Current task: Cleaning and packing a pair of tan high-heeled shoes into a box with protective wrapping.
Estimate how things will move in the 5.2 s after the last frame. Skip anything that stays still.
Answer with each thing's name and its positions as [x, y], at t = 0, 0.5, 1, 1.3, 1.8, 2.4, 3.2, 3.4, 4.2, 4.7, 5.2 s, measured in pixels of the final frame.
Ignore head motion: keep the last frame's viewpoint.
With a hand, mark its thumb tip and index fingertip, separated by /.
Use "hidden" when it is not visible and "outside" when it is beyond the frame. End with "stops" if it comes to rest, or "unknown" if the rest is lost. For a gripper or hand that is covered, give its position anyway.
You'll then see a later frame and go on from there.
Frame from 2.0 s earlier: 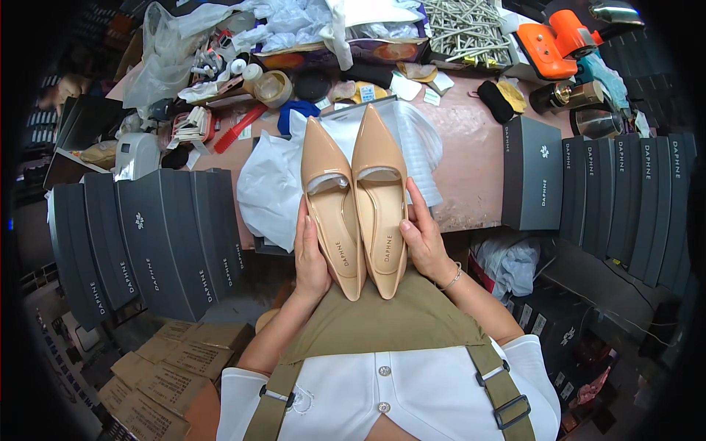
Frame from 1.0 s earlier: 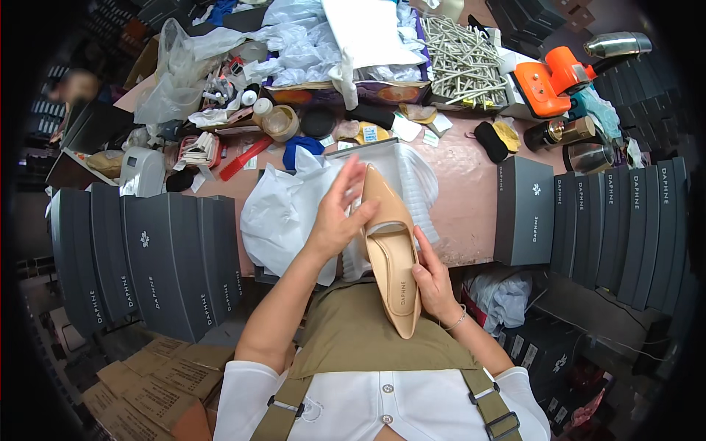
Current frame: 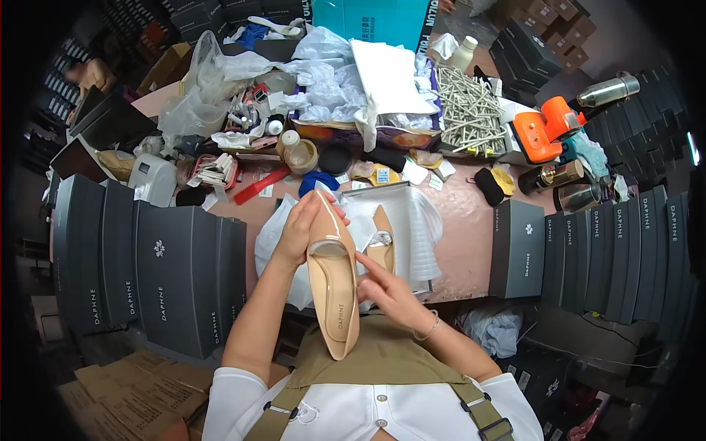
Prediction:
tan high-heeled shoe: [332, 273] [332, 284] [314, 277] [295, 276] [293, 276] [290, 281] [321, 291] [335, 295] [341, 308] [338, 307] [316, 304]
white cleaning cloth: [366, 125] [361, 125] [377, 200] [324, 160] [307, 147] [353, 133] [354, 254] [345, 262] [338, 272] [322, 244] [357, 286]
left hand: [316, 195]/[333, 199] [295, 223]/[319, 224] [270, 221]/[305, 221] [254, 222]/[286, 222] [252, 232]/[281, 230] [241, 238]/[276, 231] [276, 233]/[319, 238] [293, 233]/[337, 243] [296, 247]/[339, 253] [289, 242]/[333, 247] [267, 244]/[298, 244]
right hand: [366, 282]/[362, 254] [363, 128]/[363, 122] [361, 163]/[370, 167] [307, 156]/[311, 151] [300, 154]/[296, 138] [346, 129]/[359, 115] [347, 249]/[341, 239] [353, 271]/[344, 255] [347, 276]/[329, 261] [333, 255]/[315, 244] [367, 290]/[352, 279]

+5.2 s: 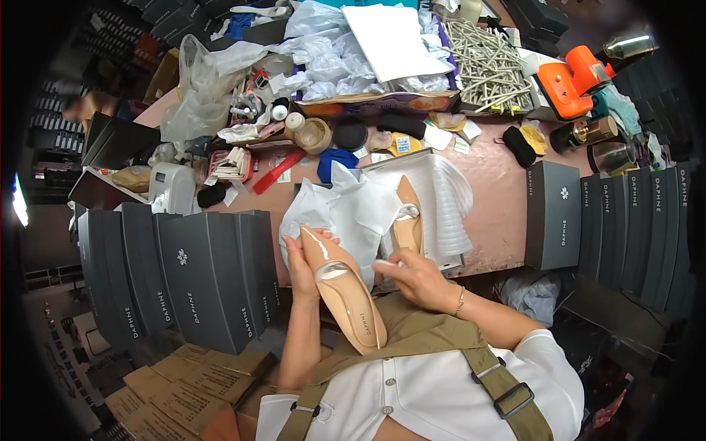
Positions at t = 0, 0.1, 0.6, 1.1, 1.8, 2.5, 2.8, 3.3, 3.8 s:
tan high-heeled shoe: [407, 218] [407, 218] [407, 218] [407, 218] [407, 218] [407, 223] [407, 220] [422, 241] [406, 270]
tan high-heeled shoe: [343, 290] [348, 285] [383, 278] [395, 266] [365, 238] [478, 220] [486, 217] [464, 241] [482, 263]
white cleaning cloth: [384, 268] [402, 258] [426, 261] [419, 166] [345, 84] stops
left hand: [287, 236]/[319, 230] [320, 253]/[326, 242] [376, 275]/[356, 245] [394, 260]/[398, 232] [348, 234]/[363, 213] [413, 240]/[400, 225] [412, 243]/[390, 223] [428, 281]/[411, 252] [383, 273]/[414, 269]
right hand: [393, 273]/[376, 264] [413, 261]/[399, 248] [438, 259]/[426, 247] [431, 180]/[417, 165] [390, 156]/[374, 129] [485, 235]/[487, 224] [496, 238]/[499, 224] [480, 272]/[482, 243] [489, 274]/[469, 276]

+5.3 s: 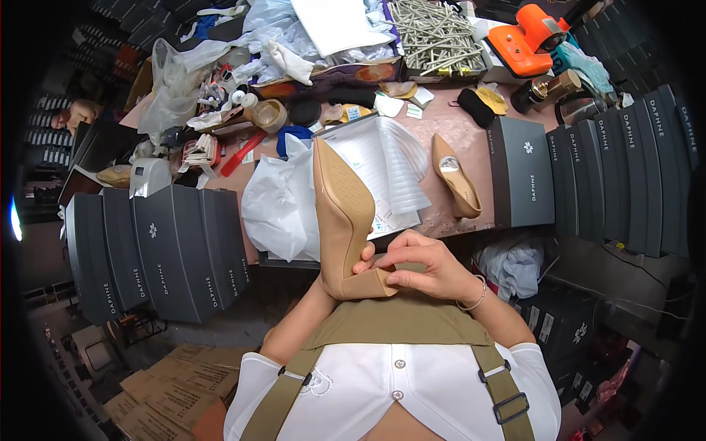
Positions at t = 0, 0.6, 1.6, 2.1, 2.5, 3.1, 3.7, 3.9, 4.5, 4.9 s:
tan high-heeled shoe: [344, 226] [364, 228] [410, 215] [359, 259] [379, 273] [411, 263] [378, 251] [302, 213] [410, 160] [367, 180]
white dust bag: [280, 207] [280, 207] [288, 214] [306, 214] [307, 228] [406, 260] [375, 253] [308, 209] [408, 173] [371, 184]
white dust bag: hidden hidden hidden hidden hidden [300, 203] [300, 203] [300, 203] [300, 203] [314, 193]
left hand: [341, 232]/[367, 226] [363, 239]/[388, 238] [265, 192]/[259, 207] [281, 253]/[288, 240] [320, 277]/[336, 250] [395, 339]/[418, 331] [328, 297]/[352, 266] [312, 255]/[317, 232] [338, 246]/[355, 260] [339, 238]/[333, 229]
right hand: [391, 281]/[382, 264] [459, 261]/[461, 258] [463, 253]/[426, 219] [373, 273]/[369, 242] [435, 292]/[395, 272] [423, 293]/[426, 268] [361, 286]/[363, 261] [357, 308]/[350, 278] [415, 184]/[395, 173] [372, 217]/[374, 190]

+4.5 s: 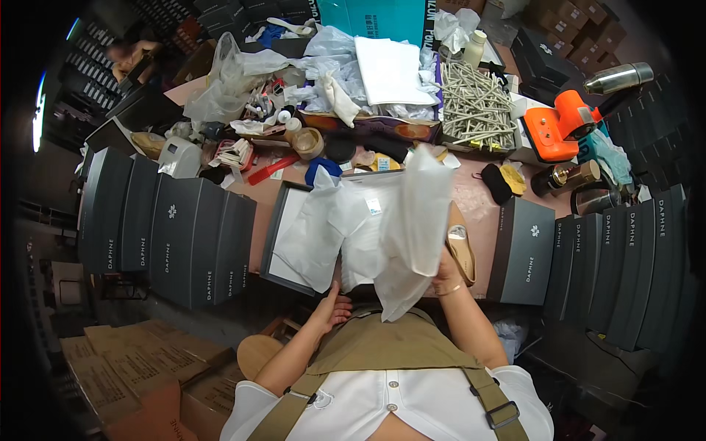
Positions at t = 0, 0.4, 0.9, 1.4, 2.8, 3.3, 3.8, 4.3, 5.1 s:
tan high-heeled shoe: [421, 220] [380, 227] hidden hidden hidden hidden hidden hidden hidden
tan high-heeled shoe: [460, 243] [460, 243] [460, 243] hidden [462, 246] [446, 318] [385, 317] [396, 314] [337, 259]
white dust bag: [417, 232] [381, 230] hidden hidden hidden hidden hidden hidden hidden
white dust bag: [314, 232] [328, 227] [348, 211] [457, 214] [354, 221] [353, 227] [354, 270] [387, 321] [341, 267]
white ribbed foam sheet: [364, 226] [364, 226] [399, 212] [383, 236] [420, 238] stops
left hand: [337, 280]/[349, 296] [340, 275]/[337, 265] [386, 260]/[388, 244] [366, 260]/[370, 248] [346, 243]/[345, 216] [343, 217]/[346, 210] [332, 295]/[333, 287] [374, 374]/[387, 376] [322, 299]/[331, 280]
right hand: [421, 243]/[406, 229] [375, 262]/[383, 237] [400, 241]/[417, 209] [451, 231]/[452, 221] [460, 280]/[471, 256] [492, 357]/[473, 326] [426, 342]/[396, 333] [404, 352]/[397, 328] [327, 331]/[325, 304]

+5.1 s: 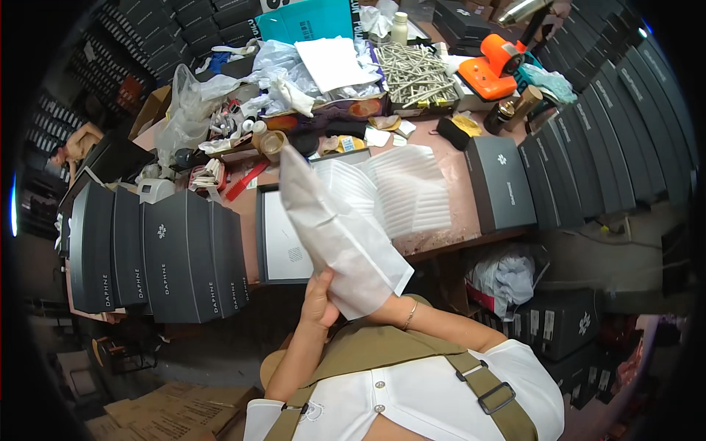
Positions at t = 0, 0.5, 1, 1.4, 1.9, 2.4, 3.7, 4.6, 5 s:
tan high-heeled shoe: [331, 232] [344, 194] [360, 198] hidden hidden hidden hidden hidden hidden
white dust bag: [336, 237] [347, 200] [358, 198] [344, 197] hidden hidden hidden hidden hidden
white ribbed foam sheet: [397, 193] [397, 193] [397, 193] [369, 193] [351, 212] hidden hidden hidden hidden
dark gray shoebox base: [347, 198] [347, 198] [347, 198] [347, 198] [347, 198] [362, 209] [375, 218] stops
dark gray DAPHNE shoebox lid: [285, 234] [285, 234] [285, 234] [285, 234] [282, 221] [359, 200] [513, 167] stops
dark gray DAPHNE shoebox lid: [163, 257] [163, 257] [163, 257] [163, 257] [163, 257] [163, 257] [180, 264] [319, 228] [283, 236]
dark gray shoebox base: [200, 258] [200, 258] [200, 258] [200, 258] [200, 258] [200, 258] [212, 258] [375, 218] [375, 218]
left hand: [328, 268]/[331, 254] [318, 201]/[298, 185] [377, 208]/[353, 186] [359, 208]/[344, 185] [309, 262]/[302, 257] [332, 239]/[323, 234] [163, 275]/[153, 284] [270, 225]/[288, 224] [365, 272]/[365, 269]
right hand: [342, 301]/[332, 273] [374, 245]/[368, 201] [406, 244]/[412, 246] [408, 234]/[400, 210] [338, 232]/[333, 190] [388, 202]/[387, 199] [201, 264]/[212, 229] [334, 265]/[333, 253] [374, 240]/[377, 224]

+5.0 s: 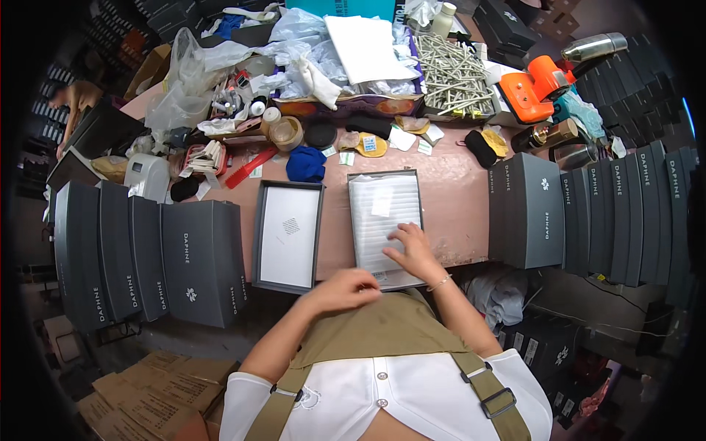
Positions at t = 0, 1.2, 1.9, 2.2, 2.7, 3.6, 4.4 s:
dark gray shoebox base: [388, 228] [388, 228] [388, 228] [388, 228] [388, 228] [379, 228] [369, 235]
dark gray shoebox base: [388, 228] [388, 228] [388, 228] [388, 228] [388, 228] [379, 228] [369, 235]
white ribbed foam sheet: [387, 220] [333, 233] [320, 230] [337, 234] [358, 233] [373, 230] [365, 242]
shoe wrapped in white bag: hidden [377, 241] [412, 211] [400, 209] [443, 185] [435, 190] [435, 190]
left hand: [375, 294]/[374, 289] [366, 235]/[360, 207] [357, 217]/[350, 202] [346, 231]/[337, 216] [350, 195]/[338, 189] [330, 203]/[342, 204] [370, 217]/[353, 207]
right hand: [385, 255]/[390, 237] [383, 268]/[391, 246] [441, 237]/[419, 222] [424, 233]/[407, 219] [431, 225]/[443, 208] [414, 225]/[420, 226] [405, 227]/[402, 224]

